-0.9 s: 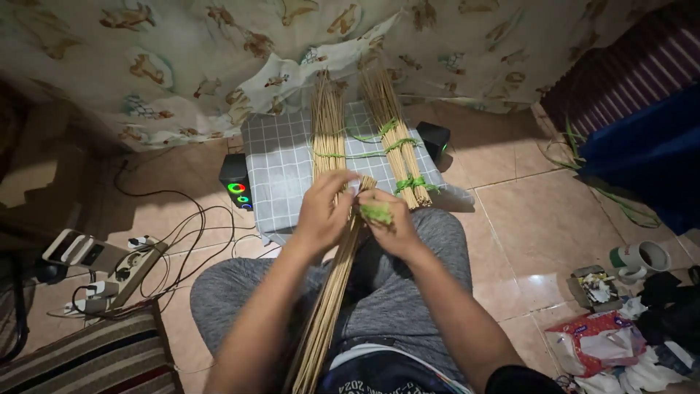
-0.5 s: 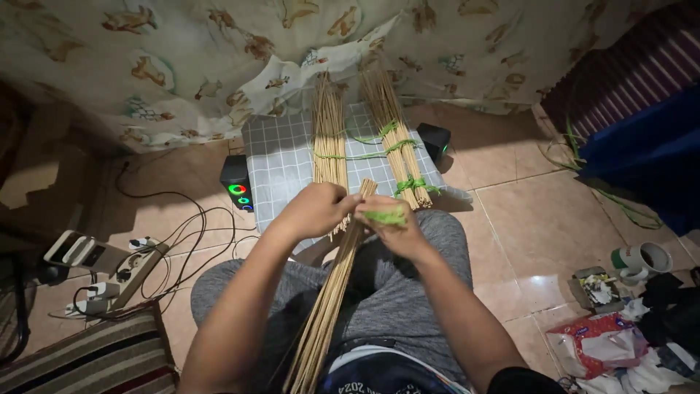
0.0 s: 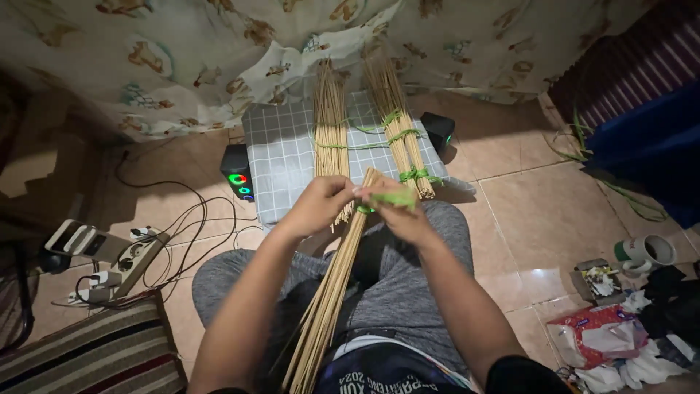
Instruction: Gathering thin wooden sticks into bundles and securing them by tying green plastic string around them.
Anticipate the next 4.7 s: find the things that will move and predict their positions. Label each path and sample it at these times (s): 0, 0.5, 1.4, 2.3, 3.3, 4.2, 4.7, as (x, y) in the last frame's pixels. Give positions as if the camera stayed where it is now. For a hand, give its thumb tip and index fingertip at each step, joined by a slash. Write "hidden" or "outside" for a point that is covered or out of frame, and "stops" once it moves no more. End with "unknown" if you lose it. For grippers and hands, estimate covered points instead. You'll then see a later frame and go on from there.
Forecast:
bundle of thin wooden sticks: (334, 282) (335, 279) (327, 278) (324, 269) (271, 245) (401, 124) (400, 122)
green plastic string: (381, 202) (378, 195) (359, 193) (347, 195) hidden (421, 178) (420, 165)
left hand: (353, 189)/(355, 202) (366, 205)/(364, 200) (352, 189)/(359, 192) (321, 173)/(320, 180) (332, 246)/(335, 237) (292, 203)/(285, 191) (336, 173)/(320, 166)
right hand: (361, 197)/(357, 194) (363, 181)/(362, 176) (368, 192)/(364, 188) (382, 200)/(395, 224) (388, 266)/(384, 221) (403, 161)/(413, 148) (365, 158)/(357, 151)

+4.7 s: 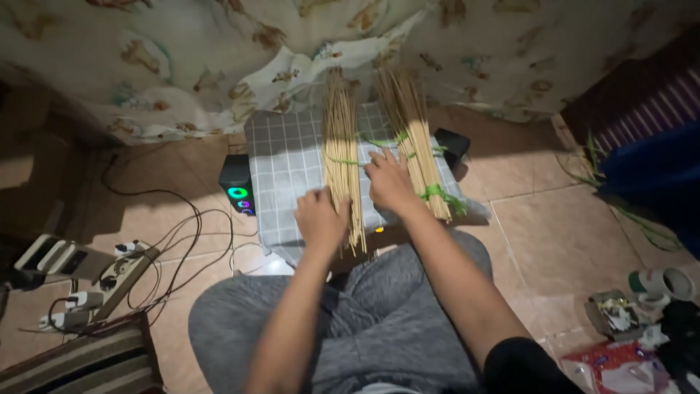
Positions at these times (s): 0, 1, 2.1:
green plastic string: (364, 164) (373, 179) (373, 179)
left hand: (347, 199)/(329, 190) (334, 209)/(332, 203) (356, 232)/(356, 225)
right hand: (377, 181)/(368, 173) (346, 210)/(359, 199) (352, 218)/(357, 199)

